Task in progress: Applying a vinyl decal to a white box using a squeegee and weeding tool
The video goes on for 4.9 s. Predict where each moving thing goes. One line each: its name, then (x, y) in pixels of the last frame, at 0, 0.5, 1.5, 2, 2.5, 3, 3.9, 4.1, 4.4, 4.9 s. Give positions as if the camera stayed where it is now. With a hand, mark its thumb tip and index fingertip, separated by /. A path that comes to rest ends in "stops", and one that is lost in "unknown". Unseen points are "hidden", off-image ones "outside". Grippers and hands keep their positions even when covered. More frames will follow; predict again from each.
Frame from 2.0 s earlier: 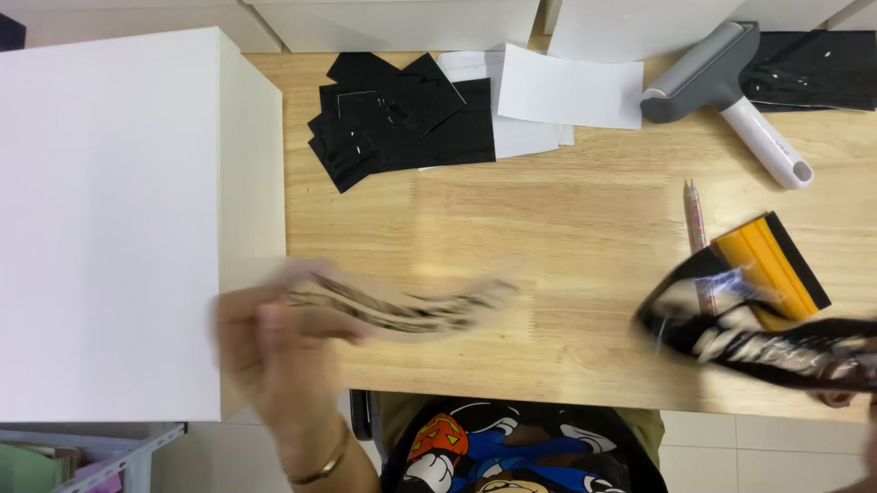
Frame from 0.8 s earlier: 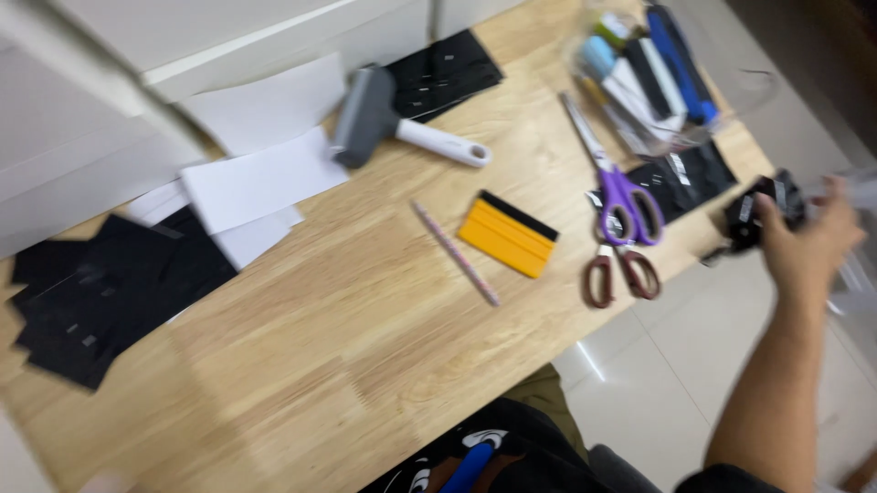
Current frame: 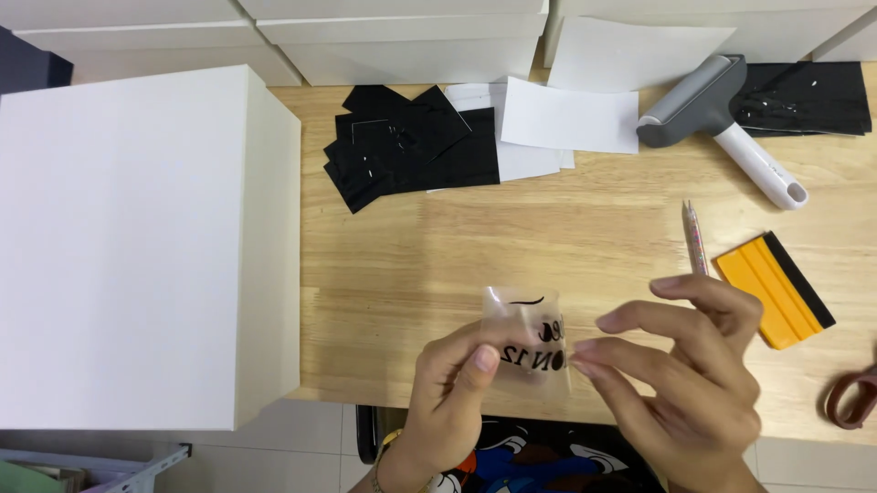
clear decal sheet with black lettering: (528, 342) (558, 347) (576, 343) (521, 366) (529, 326) (511, 303) (506, 300) (506, 300) (523, 296) (533, 301)
multicolored glitter weeding pen: (697, 260) (697, 260) (697, 260) (697, 260) (697, 260) (697, 260) (728, 329) (620, 391) (560, 385) (555, 376)
left hand: (491, 346)/(540, 336) (516, 359)/(568, 349) (515, 360)/(570, 350) (482, 349)/(513, 311) (466, 322)/(452, 269) (513, 320)/(476, 266) (507, 325)/(478, 272) (504, 323)/(483, 279) (510, 316)/(488, 274) (504, 311)/(489, 269)
right hand: (578, 351)/(585, 347) (583, 339)/(585, 344) (588, 350)/(593, 362) (610, 353)/(595, 286) (571, 322)/(575, 320) (573, 318)/(578, 281) (770, 370)/(709, 327) (604, 362)/(603, 348) (526, 348)/(538, 349) (523, 344)/(533, 347)

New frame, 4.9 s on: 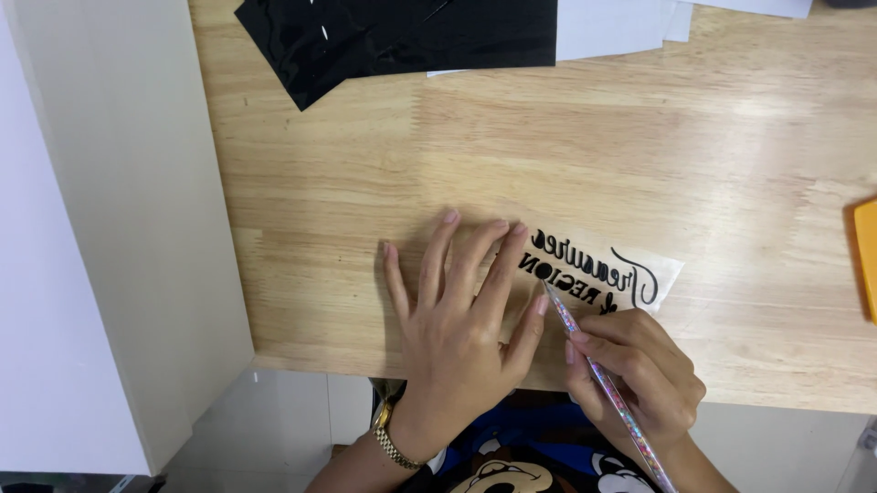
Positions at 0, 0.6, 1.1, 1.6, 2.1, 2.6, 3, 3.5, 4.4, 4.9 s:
multicolored glitter weeding pen: (611, 392) (604, 391) (599, 390) (595, 385) (602, 387) (603, 385) (607, 384) (606, 384) (598, 381) (592, 383)
left hand: (545, 295)/(528, 231) (540, 290)/(526, 232) (541, 291)/(525, 230) (542, 291)/(526, 229) (545, 291)/(557, 261) (546, 288)/(540, 255) (543, 289)/(545, 269) (546, 291)/(558, 269) (547, 289)/(548, 270) (544, 290)/(551, 276)
right hand: (566, 340)/(582, 345) (563, 338)/(574, 345) (560, 349)/(559, 342) stops

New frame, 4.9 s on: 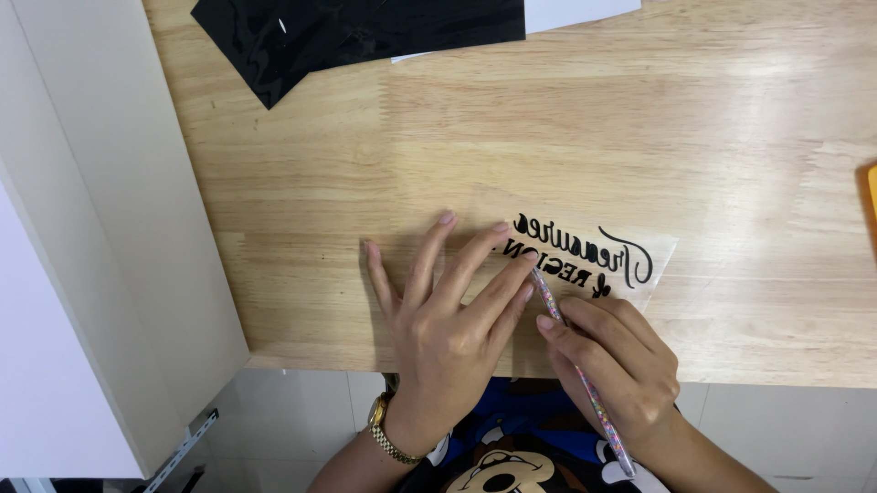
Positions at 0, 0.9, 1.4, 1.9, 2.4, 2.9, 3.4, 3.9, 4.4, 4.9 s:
multicolored glitter weeding pen: (582, 371) (602, 375) (595, 371) (594, 372) (598, 370) (603, 370) (598, 371) (606, 384) (619, 398) (756, 374)
left hand: (530, 277)/(536, 262) (529, 275)/(537, 248) (530, 275)/(533, 254) (527, 275)/(538, 261) (528, 275)/(540, 256) (525, 275)/(541, 253) (518, 272)/(523, 271) (517, 275)/(524, 279) (520, 280)/(534, 288) (533, 283)/(500, 234)
right hand: (548, 317)/(548, 324) (559, 320)/(560, 328) (552, 319)/(556, 328) (554, 312)/(553, 324) (558, 313)/(557, 323) (560, 318)/(557, 323) (552, 317)/(550, 325) (553, 326)/(558, 338) (563, 340)/(569, 355) (726, 363)/(729, 358)

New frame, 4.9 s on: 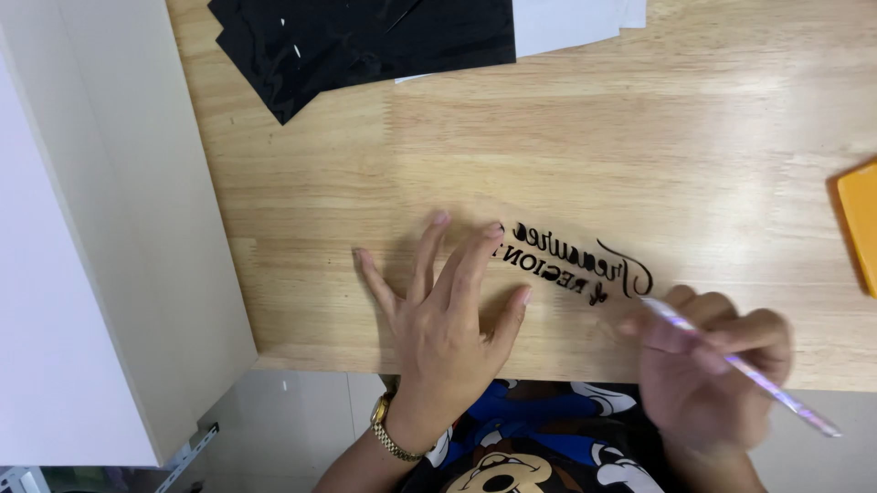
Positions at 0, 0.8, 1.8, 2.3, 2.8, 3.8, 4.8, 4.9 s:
clear decal sheet with black lettering: (562, 262) (579, 246) (579, 250) (582, 249) (581, 250) (581, 248) (590, 253) (591, 254)
multicolored glitter weeding pen: (740, 366) (604, 359) (595, 356) (607, 356) (619, 350) (618, 351) (630, 347) (635, 348)
left hand: (531, 283)/(498, 236) (523, 268)/(518, 248) (541, 277)/(519, 233) (545, 279)/(527, 234) (546, 278)/(527, 233) (540, 273)/(528, 245) (536, 281)/(541, 252) (538, 281)/(539, 252)
right hand: (712, 356)/(714, 351) (568, 316)/(579, 320) (557, 310)/(570, 316) (567, 308)/(575, 314) (576, 310)/(579, 305) (575, 304)/(581, 304) (586, 311)/(589, 303) (591, 315)/(594, 306)

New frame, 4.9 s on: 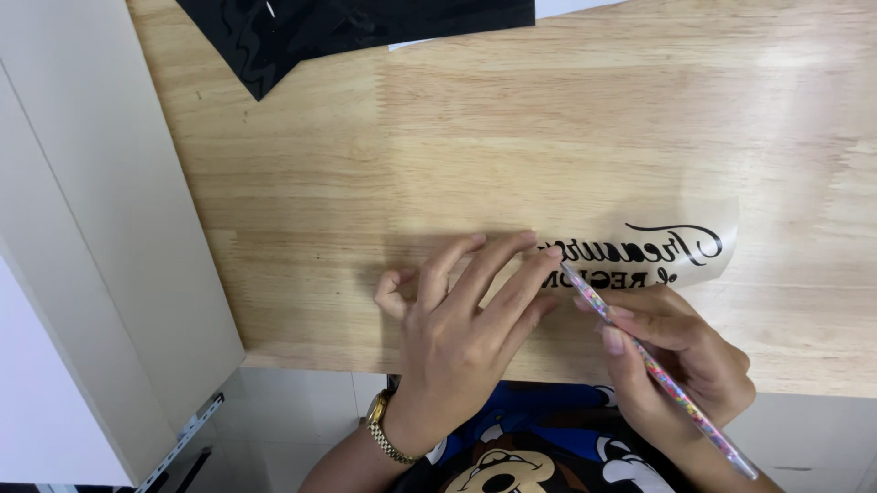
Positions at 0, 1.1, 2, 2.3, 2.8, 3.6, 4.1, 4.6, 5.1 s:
clear decal sheet with black lettering: (612, 260) (579, 253) (565, 266) stops
multicolored glitter weeding pen: (659, 371) (682, 404) (644, 387) (636, 396) (629, 405) (632, 399) (635, 396) (641, 399) (649, 398)
left hand: (550, 289)/(553, 257) (525, 290)/(563, 254) (569, 293)/(561, 255) (570, 289)/(580, 271) (573, 287)/(579, 251) (560, 282)/(580, 255) (570, 288)/(576, 252) (560, 286)/(582, 264) (555, 288)/(590, 261)
right hand: (610, 329)/(613, 320) (644, 367)/(646, 359) (608, 352)/(619, 355) (595, 350)/(607, 351) (589, 353)/(599, 352) (596, 364)/(607, 358) (603, 345)/(611, 355) (604, 347)/(610, 352) (610, 352)/(616, 358)

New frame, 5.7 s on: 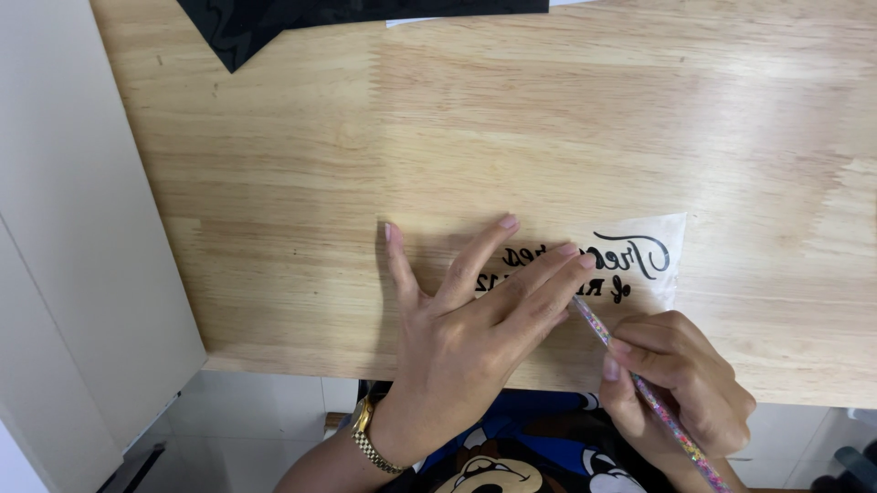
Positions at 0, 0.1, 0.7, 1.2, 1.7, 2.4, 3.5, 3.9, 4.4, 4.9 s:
multicolored glitter weeding pen: (656, 401) (659, 402) (672, 404) (680, 407) (655, 419) (695, 405) (727, 404) (862, 377) (675, 396) (649, 393)
left hand: (571, 298)/(591, 257) (570, 296)/(591, 256) (563, 296)/(582, 281) (575, 305)/(573, 316) (568, 322)/(574, 299) (541, 299)/(571, 295) (539, 305)/(573, 296) (533, 310)/(553, 286) (575, 290)/(565, 254) (577, 289)/(568, 251)
right hand: (612, 349)/(618, 359) (612, 348)/(620, 357) (620, 347)/(623, 353) (616, 345)/(618, 349) (594, 348)/(606, 363) (622, 343)/(625, 350) (645, 354)/(643, 356) (821, 359)/(820, 351) (620, 334)/(629, 343) (604, 329)/(615, 343)

